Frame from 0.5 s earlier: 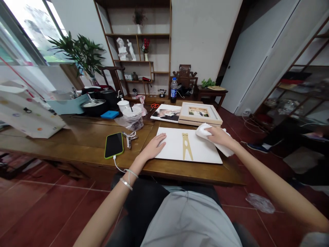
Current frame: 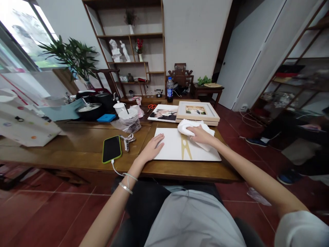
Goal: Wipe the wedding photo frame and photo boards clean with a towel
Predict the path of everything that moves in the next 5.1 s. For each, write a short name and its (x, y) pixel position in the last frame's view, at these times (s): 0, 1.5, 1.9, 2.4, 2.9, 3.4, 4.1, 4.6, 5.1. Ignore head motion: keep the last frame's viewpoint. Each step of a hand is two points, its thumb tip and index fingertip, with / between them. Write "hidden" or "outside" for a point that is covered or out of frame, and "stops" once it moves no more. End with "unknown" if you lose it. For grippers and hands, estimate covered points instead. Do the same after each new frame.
white towel: (196, 133) (204, 150) (198, 139) (193, 144) (193, 138) (187, 140) (183, 133) (182, 158) (184, 135)
right hand: (193, 137)/(186, 133) (213, 164)/(200, 166) (197, 145)/(187, 141) (199, 159)/(183, 158) (196, 144)/(185, 145) (188, 154)/(177, 151) (182, 141)/(173, 138) (182, 173)/(172, 172) (181, 141)/(174, 139)

